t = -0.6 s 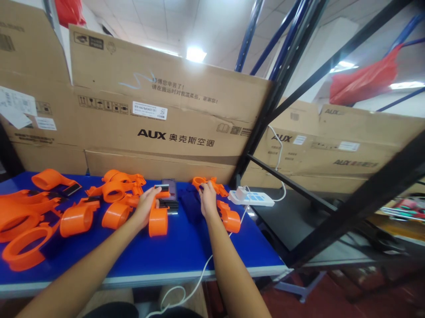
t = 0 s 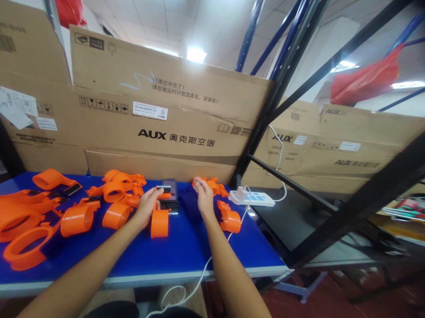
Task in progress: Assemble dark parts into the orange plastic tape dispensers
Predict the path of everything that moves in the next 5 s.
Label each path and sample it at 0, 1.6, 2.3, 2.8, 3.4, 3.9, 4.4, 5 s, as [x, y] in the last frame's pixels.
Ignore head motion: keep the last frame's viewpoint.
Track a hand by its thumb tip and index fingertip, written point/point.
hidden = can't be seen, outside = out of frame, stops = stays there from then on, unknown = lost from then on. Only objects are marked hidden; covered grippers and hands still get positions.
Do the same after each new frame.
orange tape dispenser: [159, 221] [155, 218] [155, 222] [157, 215] [160, 207] [173, 192] [153, 206] [128, 223]
small metal blade: hidden [166, 198] [175, 189] [170, 212] stops
right hand: [197, 182]/[195, 177] [172, 198]/[170, 195] [180, 190]/[180, 192] [178, 207]/[177, 207] [169, 208]/[168, 195] [180, 190]/[178, 183] [165, 203]/[163, 195] [138, 219]/[140, 220]

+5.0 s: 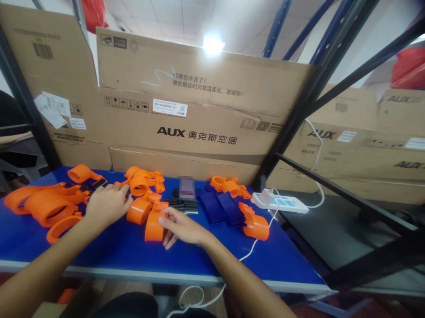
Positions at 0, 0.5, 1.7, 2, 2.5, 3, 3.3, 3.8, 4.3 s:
orange tape dispenser: [155, 225] [156, 225] [114, 216] stops
orange tape dispenser: hidden [102, 218] [163, 169] [185, 185] [201, 205] [190, 212] [184, 212] [184, 218] [186, 220]
black plastic blade holder: hidden hidden [179, 164] [195, 177] [204, 182] [189, 182] [187, 184] stops
left hand: [129, 194]/[125, 191] [123, 200]/[121, 192] [171, 174]/[172, 161] [189, 188]/[190, 175] [167, 182]/[168, 183] [174, 182]/[175, 183] [185, 184]/[186, 181] [185, 188]/[184, 182] [186, 190]/[184, 181]
right hand: [159, 218]/[160, 218] [158, 218]/[158, 218] [160, 204]/[157, 205] [194, 182]/[192, 177] [212, 181]/[206, 180] [196, 184]/[191, 180] [191, 190]/[190, 182] [192, 197]/[193, 204] [195, 199]/[196, 207]

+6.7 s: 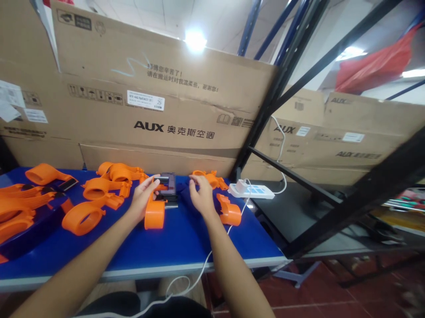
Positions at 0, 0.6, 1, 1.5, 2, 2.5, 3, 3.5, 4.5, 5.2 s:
orange tape dispenser: [155, 212] [160, 217] [157, 219] [161, 212] [165, 215] [157, 218] stops
dark blue plastic guard: hidden hidden hidden [167, 183] [168, 186] [175, 194] [174, 195] [184, 189] hidden hidden
black plastic blade holder: [163, 181] [167, 185] [165, 185] [166, 185] [166, 186] [166, 186] [167, 188] [167, 188] [166, 187] [167, 199]
left hand: [159, 180]/[159, 175] [164, 185]/[164, 181] [163, 185]/[163, 183] [161, 181]/[159, 185] [164, 185]/[160, 188] [163, 185]/[163, 185] stops
right hand: [191, 182]/[189, 175] [171, 192]/[169, 182] [171, 193]/[169, 179] [172, 194]/[169, 180] [173, 196]/[170, 186] [172, 194]/[170, 187] [171, 195]/[172, 196] [189, 179]/[186, 183] [169, 195]/[164, 183] [168, 201]/[166, 195]

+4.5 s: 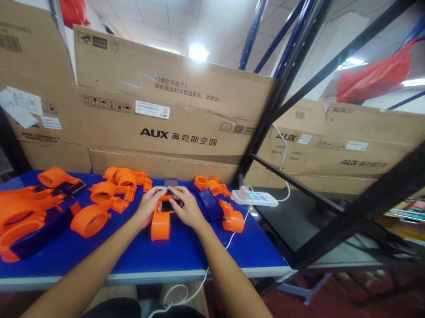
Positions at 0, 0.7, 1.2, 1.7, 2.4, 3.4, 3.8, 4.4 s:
orange tape dispenser: [161, 223] [160, 226] [159, 228] [161, 228] [151, 218] [160, 206] [174, 191] [184, 184]
small metal blade: hidden hidden [170, 191] [171, 191] [181, 188] hidden hidden hidden
black plastic blade holder: [169, 192] [170, 204] hidden hidden hidden hidden hidden hidden
right hand: [173, 200]/[168, 188] [172, 206]/[170, 200] [174, 196]/[173, 190] [177, 193]/[177, 194] [187, 188]/[187, 191] [168, 213]/[167, 196] [183, 189]/[177, 190] [195, 181]/[190, 188]

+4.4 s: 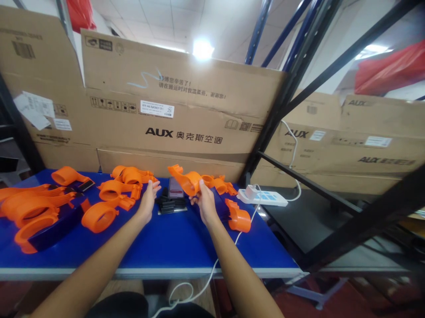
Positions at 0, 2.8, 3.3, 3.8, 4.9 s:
orange tape dispenser: [189, 183] [138, 217] [137, 217] [134, 214] [123, 221]
bunch of orange tape dispensers: [31, 204] [37, 206] [34, 203] [49, 172] [154, 206]
left hand: [149, 180]/[160, 181] [70, 194]/[77, 187] [66, 193]/[75, 186] [84, 159]/[89, 147] [172, 193]/[176, 184]
right hand: [200, 180]/[195, 187] [145, 221]/[146, 214] [144, 222]/[145, 218] [139, 219]/[140, 217] [175, 188]/[177, 179]

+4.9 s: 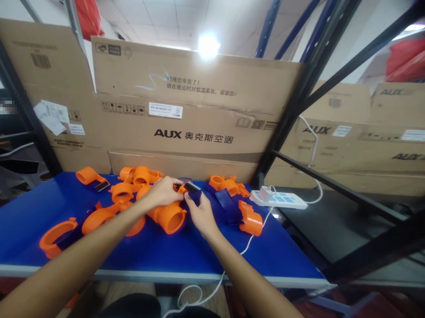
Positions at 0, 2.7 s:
large orange and blue tape dispenser: [62, 237] [49, 192]
left hand: [182, 196]/[187, 186] [74, 185]/[65, 181]

